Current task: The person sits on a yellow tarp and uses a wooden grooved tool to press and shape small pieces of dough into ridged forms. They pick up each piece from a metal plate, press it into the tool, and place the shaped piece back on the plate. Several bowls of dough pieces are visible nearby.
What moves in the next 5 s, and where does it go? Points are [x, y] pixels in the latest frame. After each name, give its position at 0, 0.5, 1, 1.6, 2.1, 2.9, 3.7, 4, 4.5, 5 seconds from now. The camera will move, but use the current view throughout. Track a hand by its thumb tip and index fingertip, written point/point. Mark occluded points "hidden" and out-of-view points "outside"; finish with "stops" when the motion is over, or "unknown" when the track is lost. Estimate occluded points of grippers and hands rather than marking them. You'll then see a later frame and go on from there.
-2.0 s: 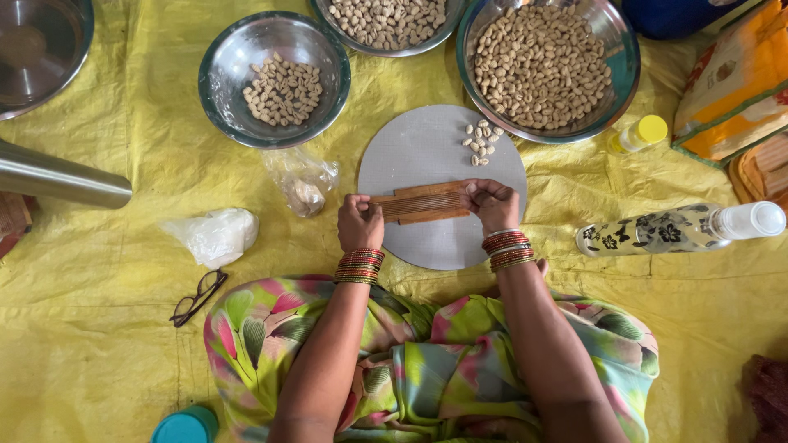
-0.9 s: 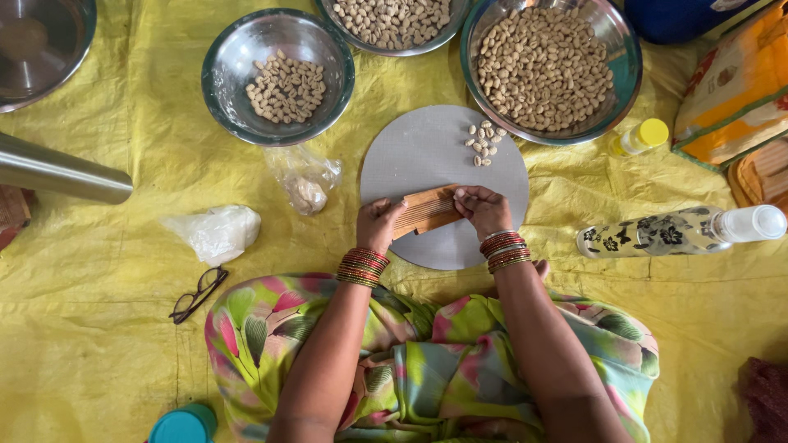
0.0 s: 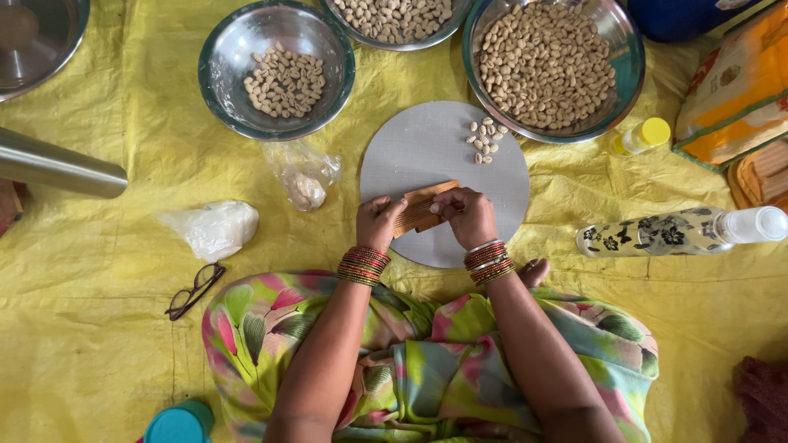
small dough piece: [433, 208] [439, 205] [444, 202] [447, 202] [451, 202] [464, 148] stops
left hand: [403, 199]/[389, 221] [403, 201]/[385, 222] [402, 201]/[386, 223] [399, 202]/[379, 222] [385, 190]/[374, 219] [378, 205]/[380, 183] [414, 204]/[420, 186] [419, 205]/[431, 210] stops
right hand: [435, 206]/[437, 200] [440, 204]/[442, 200] [452, 202]/[448, 197] [454, 203]/[455, 202] [461, 196]/[459, 194] [494, 174]/[495, 150] [427, 219]/[417, 202] [430, 215]/[423, 203] [430, 209]/[422, 201] [437, 205]/[430, 201]

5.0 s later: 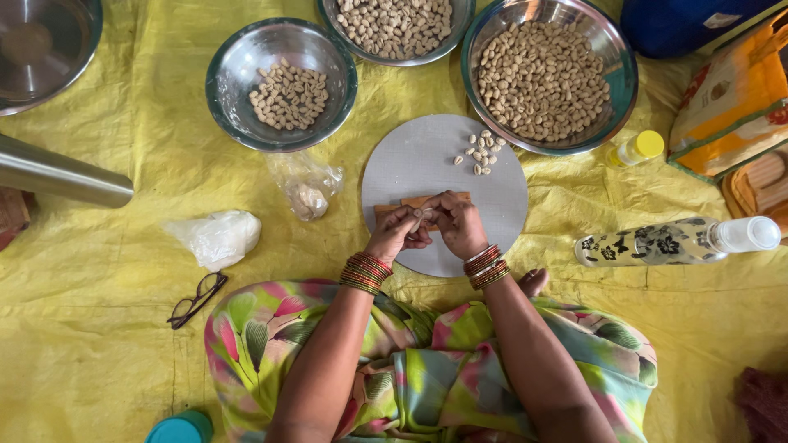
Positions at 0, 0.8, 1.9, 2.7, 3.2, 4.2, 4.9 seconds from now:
small dough piece: [419, 213] [468, 184] [425, 215] [423, 220] [462, 194] [469, 194] [475, 192]
left hand: [417, 212]/[426, 221] [407, 228]/[406, 208] [410, 207]/[420, 224] [417, 219]/[416, 229] [392, 207]/[390, 214] [390, 229]/[385, 215] [385, 214]/[367, 206]
right hand: [436, 214]/[429, 211] [471, 187]/[467, 184] [429, 217]/[424, 209] [427, 222]/[423, 218] [463, 194]/[459, 188] [475, 197]/[467, 188] [479, 190]/[473, 191]

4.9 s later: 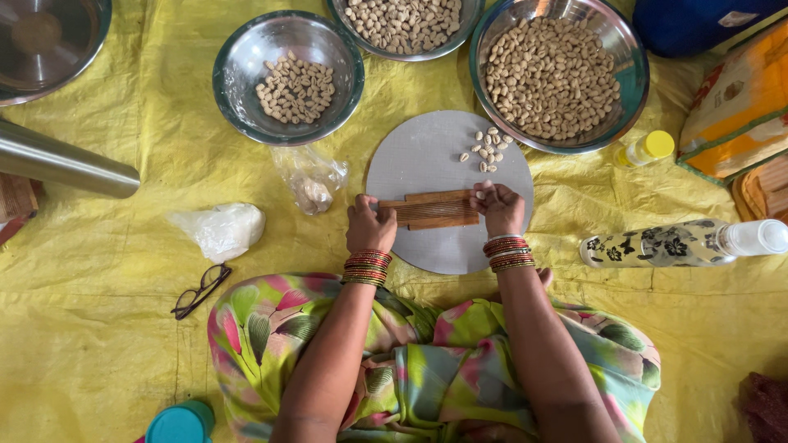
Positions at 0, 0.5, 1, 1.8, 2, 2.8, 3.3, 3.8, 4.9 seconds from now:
grooved wooden board: [431, 210] [428, 208] [421, 211] [414, 210] [414, 209] stops
small dough piece: [481, 188] [470, 195] [458, 200] [432, 209] [433, 209] [444, 207] [447, 206] [449, 203] [414, 216]
left hand: [390, 209]/[372, 200] [389, 206]/[371, 200] [397, 198]/[384, 221] [393, 196]/[383, 220] [392, 195]/[379, 219] [392, 196]/[377, 221] [388, 194]/[380, 214] [382, 196]/[373, 211] [418, 219]/[421, 187]
right hand: [485, 187]/[479, 188] [470, 195]/[471, 192] [461, 199]/[456, 195] [435, 212]/[436, 204] [437, 211]/[439, 204] [452, 208]/[451, 206] [459, 207]/[457, 208] [447, 207]/[451, 202] [423, 221]/[416, 208]

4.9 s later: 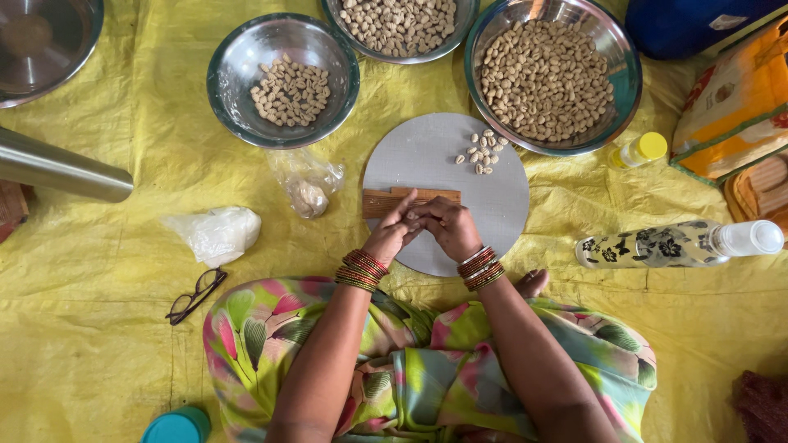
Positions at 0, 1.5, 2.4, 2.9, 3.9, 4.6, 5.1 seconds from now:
small dough piece: [411, 218] [465, 187] [450, 204] [442, 208] [448, 202] [426, 212] [427, 212]
left hand: [415, 221]/[418, 189] [395, 220]/[401, 201] [376, 206]/[356, 194] [370, 198]/[356, 196] [391, 200]/[372, 210] [390, 204]/[374, 214] [387, 205]/[370, 216]
right hand: [421, 223]/[413, 210] [469, 187]/[465, 181] [450, 204]/[445, 204] [449, 214]/[442, 207] [452, 202]/[448, 204] [429, 214]/[427, 209] [432, 212]/[431, 207]

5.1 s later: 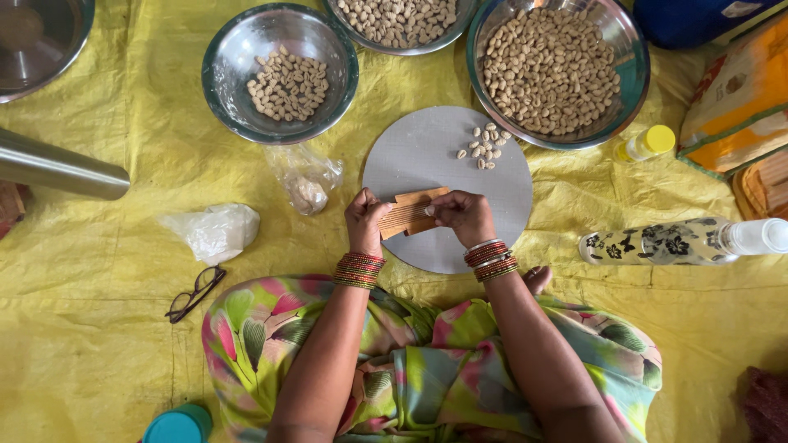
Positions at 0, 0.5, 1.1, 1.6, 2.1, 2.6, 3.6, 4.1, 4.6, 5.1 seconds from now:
small dough piece: [428, 210] [436, 209] [443, 208] [455, 203] [462, 202] [448, 205] [417, 211] [418, 209] [453, 188] [455, 184]
left hand: [387, 203]/[370, 215] [386, 204]/[370, 215] [383, 203]/[368, 215] [372, 191]/[358, 212] [359, 190]/[358, 213] [374, 202]/[371, 185] [416, 207]/[427, 218] [419, 207]/[421, 222] [412, 203]/[414, 208] [400, 212]/[390, 188]
right hand: [433, 211]/[432, 205] [444, 209]/[441, 204] [454, 210]/[450, 206] [468, 208]/[457, 202] [465, 192]/[462, 187] [442, 199]/[441, 182] [428, 218]/[420, 209] [428, 212]/[424, 208] [452, 191]/[456, 183] [456, 190]/[455, 179]

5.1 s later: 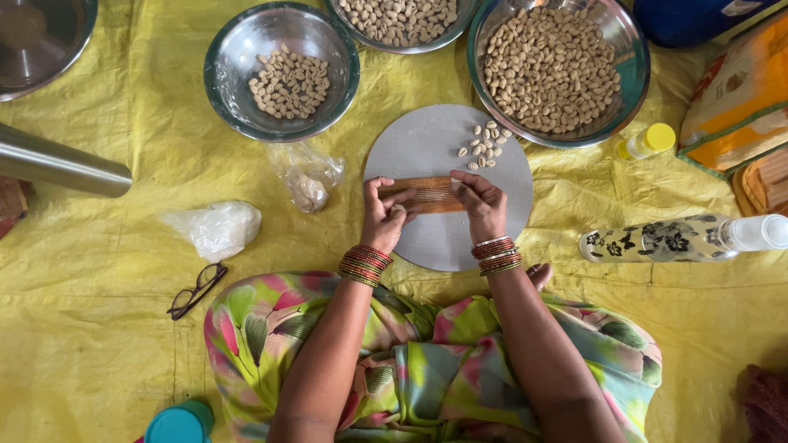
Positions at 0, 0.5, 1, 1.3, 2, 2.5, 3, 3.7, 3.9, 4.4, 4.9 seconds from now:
small dough piece: [456, 181] [464, 181] [465, 183] [470, 183] [461, 185] [456, 189] [454, 187] [455, 185] [455, 185] [452, 190] [435, 202]
left hand: [400, 208]/[391, 184] [388, 217]/[393, 215] [383, 199]/[373, 196] [382, 203]/[364, 192] [382, 202]/[361, 189] [384, 202]/[364, 192] [386, 204]/[362, 191] [380, 200]/[361, 191] [373, 188]/[364, 187] [397, 194]/[396, 204] [397, 201]/[400, 207]
right hand: [456, 187]/[455, 176] [466, 178]/[458, 178] [466, 181]/[458, 178] [471, 179]/[463, 178] [459, 188]/[453, 189] [455, 188]/[453, 191] [455, 185]/[452, 190] [456, 183]/[452, 190] [456, 183]/[451, 189] [453, 189]/[447, 190] [439, 204]/[434, 196]

